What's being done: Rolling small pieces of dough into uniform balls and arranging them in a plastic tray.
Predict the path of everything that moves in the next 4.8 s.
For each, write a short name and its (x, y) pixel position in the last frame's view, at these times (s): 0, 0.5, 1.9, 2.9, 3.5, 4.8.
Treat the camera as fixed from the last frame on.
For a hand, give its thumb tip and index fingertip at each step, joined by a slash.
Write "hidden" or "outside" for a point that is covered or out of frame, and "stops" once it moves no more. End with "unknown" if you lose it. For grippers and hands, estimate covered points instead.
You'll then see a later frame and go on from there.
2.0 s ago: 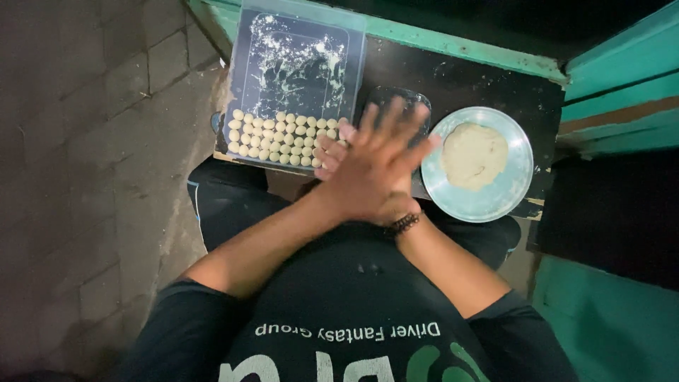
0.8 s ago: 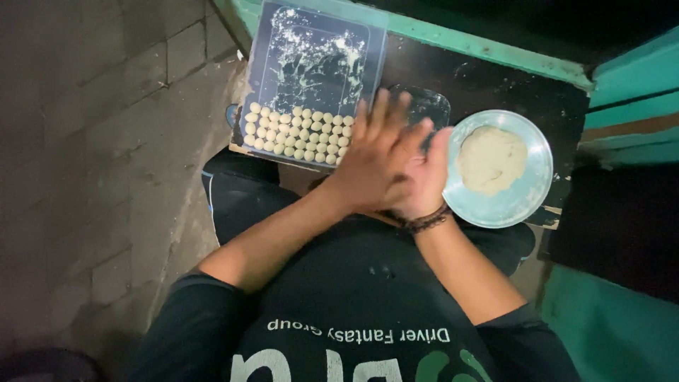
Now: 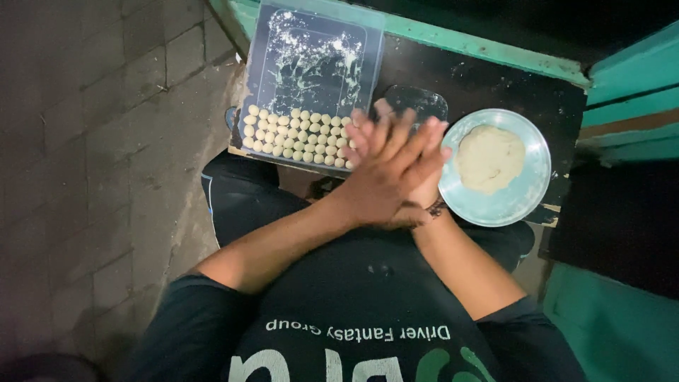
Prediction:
left hand: (431, 217)/(448, 148) (421, 198)/(434, 127) (302, 116)/(299, 105) (283, 112)/(285, 109) (332, 162)/(335, 157) (347, 209)/(348, 204)
right hand: (458, 110)/(422, 95) (443, 163)/(402, 111) (424, 134)/(397, 128) (505, 174)/(503, 173) (502, 147)/(505, 144) (509, 154)/(508, 147)

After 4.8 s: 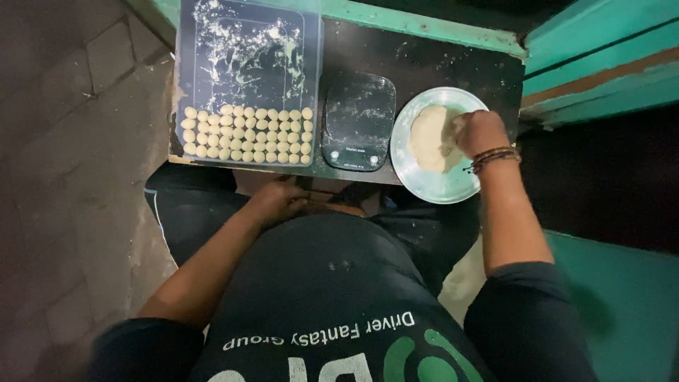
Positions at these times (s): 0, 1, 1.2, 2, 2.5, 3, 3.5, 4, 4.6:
right hand: (461, 128)/(460, 121) (462, 120)/(466, 122) (468, 117)/(468, 120) (367, 125)/(367, 117) (366, 127)/(366, 123) (413, 119)/(412, 116) (458, 118)/(464, 121) (422, 119)/(422, 115) (368, 122)/(366, 119)

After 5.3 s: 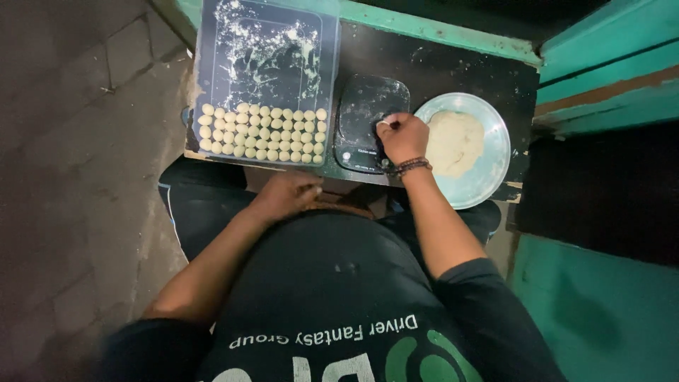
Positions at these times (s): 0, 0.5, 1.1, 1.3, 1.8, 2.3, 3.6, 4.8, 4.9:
small pale dough ball: (382, 125) (363, 130) (321, 140) hidden hidden hidden hidden hidden hidden
left hand: (319, 191)/(322, 183) (340, 126)/(348, 103) (347, 128)/(353, 109) (389, 190)/(395, 112) (404, 246)/(429, 170) (384, 186)/(390, 108) (386, 175)/(384, 100) (398, 200)/(407, 124) (406, 219)/(423, 144)
right hand: (384, 124)/(388, 122) (323, 152)/(321, 143) (369, 122)/(342, 105) (393, 116)/(347, 95) (388, 130)/(326, 113) (398, 125)/(338, 101) (399, 176)/(384, 118) (406, 118)/(344, 96) (404, 120)/(342, 98)

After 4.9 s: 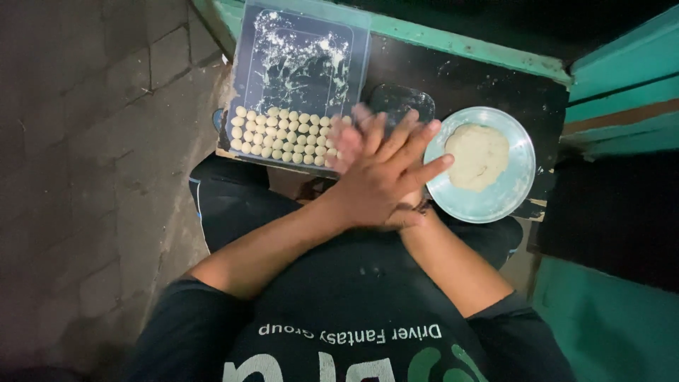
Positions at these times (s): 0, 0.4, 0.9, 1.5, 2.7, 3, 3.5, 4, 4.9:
small pale dough ball: hidden hidden hidden hidden (367, 151) hidden hidden hidden (262, 106)
left hand: (427, 224)/(448, 151) (422, 212)/(444, 140) (414, 187)/(423, 118) (412, 192)/(423, 117) (370, 157)/(368, 146) (293, 108)/(288, 94) (261, 107)/(262, 100) (262, 108)/(263, 105) (312, 145)/(316, 136)
right hand: (431, 126)/(371, 103) (444, 112)/(385, 95) (412, 129)/(364, 106) (422, 159)/(385, 107) (401, 134)/(364, 121) (412, 129)/(381, 120) (410, 148)/(394, 140) (422, 156)/(413, 146) (467, 142)/(472, 141)

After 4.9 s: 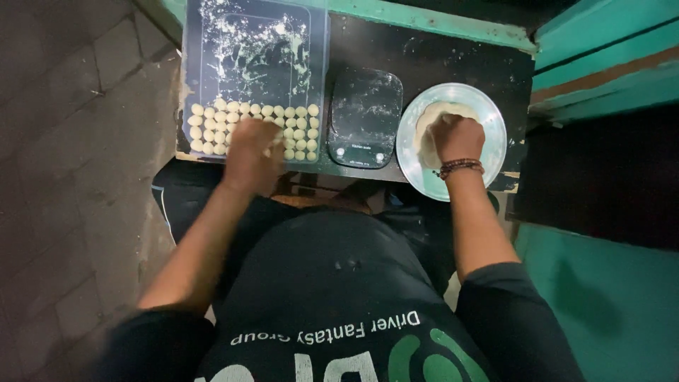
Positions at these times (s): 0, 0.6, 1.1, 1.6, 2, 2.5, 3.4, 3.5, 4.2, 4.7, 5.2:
left hand: (279, 139)/(281, 130) (322, 202)/(319, 194) (318, 201)/(319, 195) stops
right hand: (438, 121)/(442, 120) (459, 110)/(456, 109) (449, 117)/(447, 115) (441, 127)/(441, 116) (442, 117)/(446, 117) (440, 121)/(443, 117) (379, 118)/(377, 108) (374, 121)/(374, 112) (379, 127)/(373, 123) (444, 119)/(447, 118) (416, 115)/(414, 114)

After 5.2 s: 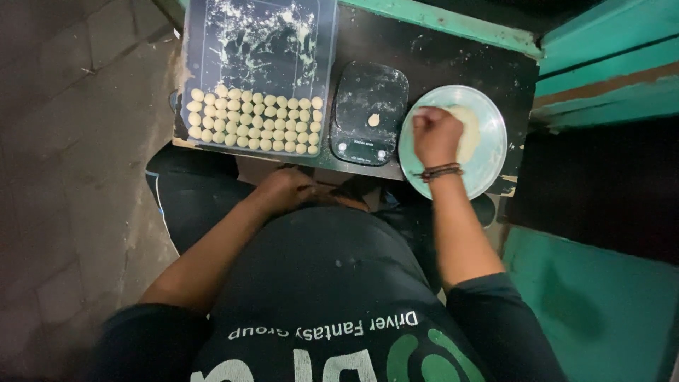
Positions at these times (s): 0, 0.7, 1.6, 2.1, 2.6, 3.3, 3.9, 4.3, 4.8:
small pale dough piece: (373, 120) (337, 126) hidden hidden hidden hidden hidden hidden hidden
left hand: (315, 193)/(314, 190) (315, 136)/(319, 120) (299, 109)/(312, 104) (355, 138)/(365, 97) (382, 189)/(380, 97) (383, 185)/(388, 101) (377, 188)/(389, 104) (382, 178)/(387, 103) (392, 213)/(412, 135)
right hand: (420, 115)/(418, 115) (341, 133)/(343, 120) (340, 156)/(334, 104) (362, 120)/(357, 85) (382, 118)/(342, 88) (407, 152)/(367, 107) (415, 108)/(349, 91) (402, 110)/(333, 87) (411, 106)/(352, 79)

